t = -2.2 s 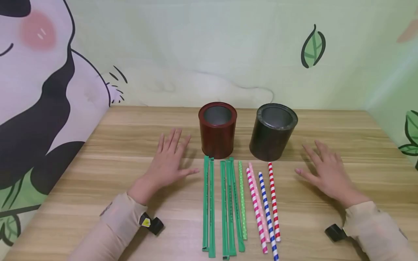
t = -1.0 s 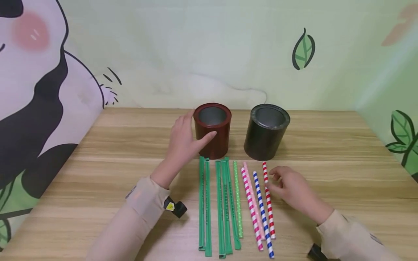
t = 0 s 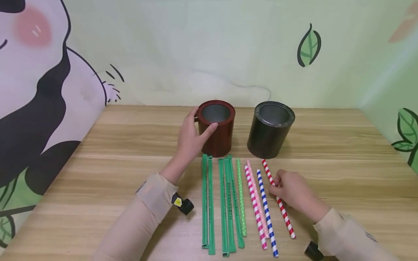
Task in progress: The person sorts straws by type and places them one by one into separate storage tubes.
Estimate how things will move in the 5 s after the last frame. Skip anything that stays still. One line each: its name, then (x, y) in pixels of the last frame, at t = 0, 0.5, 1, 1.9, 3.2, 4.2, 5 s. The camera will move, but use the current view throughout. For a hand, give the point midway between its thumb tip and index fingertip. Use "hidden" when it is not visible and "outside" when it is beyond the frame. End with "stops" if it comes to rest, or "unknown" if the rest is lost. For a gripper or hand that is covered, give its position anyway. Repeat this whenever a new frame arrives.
red and white striped straw: (279, 199) (281, 176) (273, 124) (243, 76) (224, 106) (222, 113) (222, 113)
right hand: (265, 184) (269, 166) (266, 123) (238, 82) (222, 106) (250, 128) (255, 172)

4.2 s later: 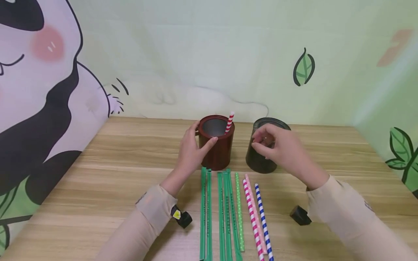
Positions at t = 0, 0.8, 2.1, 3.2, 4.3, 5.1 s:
blue and white striped straw: (264, 222) (264, 224) (274, 219) (259, 146) (243, 108) (229, 123)
right hand: (249, 142) (253, 186) (254, 186) (255, 123) (248, 98) (230, 118)

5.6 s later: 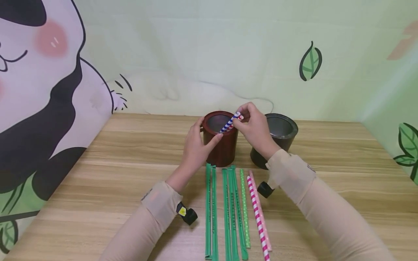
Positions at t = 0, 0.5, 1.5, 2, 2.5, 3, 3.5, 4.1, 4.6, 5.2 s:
light pink dotted straw: (261, 210) (261, 210) (261, 210) (261, 210) (261, 211) (264, 208) (267, 204) (268, 174) (258, 132) (252, 99)
right hand: (231, 117) (233, 111) (254, 158) (252, 176) (250, 185) (247, 185) (250, 182) (256, 156) (253, 121) (249, 98)

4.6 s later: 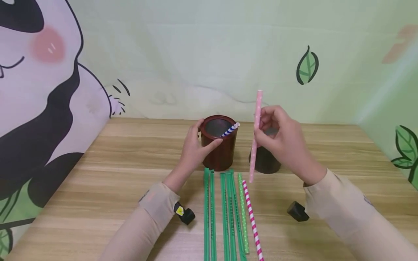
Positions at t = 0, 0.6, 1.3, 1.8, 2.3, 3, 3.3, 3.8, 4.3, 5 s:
light pink dotted straw: (255, 136) (249, 104) (235, 116) (229, 126) stops
right hand: (251, 125) (246, 103) (232, 116) (228, 118) (230, 115) (244, 120) (247, 131) (244, 162) (244, 180) (243, 193)

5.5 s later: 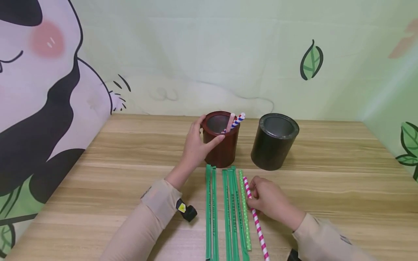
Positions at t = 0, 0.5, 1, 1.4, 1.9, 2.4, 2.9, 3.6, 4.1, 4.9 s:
magenta and white striped straw: (256, 218) (261, 218) (265, 202) (265, 170) (266, 114) (260, 101) (250, 110) (244, 115) (240, 117) (234, 124)
right hand: (243, 191) (243, 190) (249, 174) (253, 148) (266, 107) (260, 96) (250, 107) (241, 114) (236, 117) (248, 115)

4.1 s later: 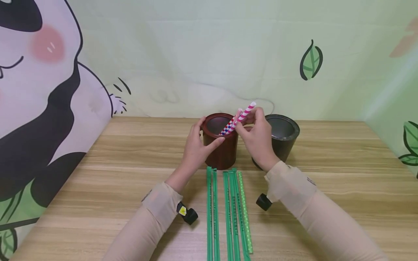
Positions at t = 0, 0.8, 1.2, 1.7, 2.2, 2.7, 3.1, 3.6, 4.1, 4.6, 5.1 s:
magenta and white striped straw: (240, 119) (233, 125) stops
light green dotted straw: (245, 212) (245, 212) (245, 212) (245, 212) (245, 212) (245, 212) (246, 212) (245, 212) (246, 211) (249, 211) (253, 208)
right hand: (236, 119) (248, 116) (250, 129) (243, 154) (239, 168) (238, 179) (237, 182) (236, 182) (237, 182) (236, 182) (238, 178)

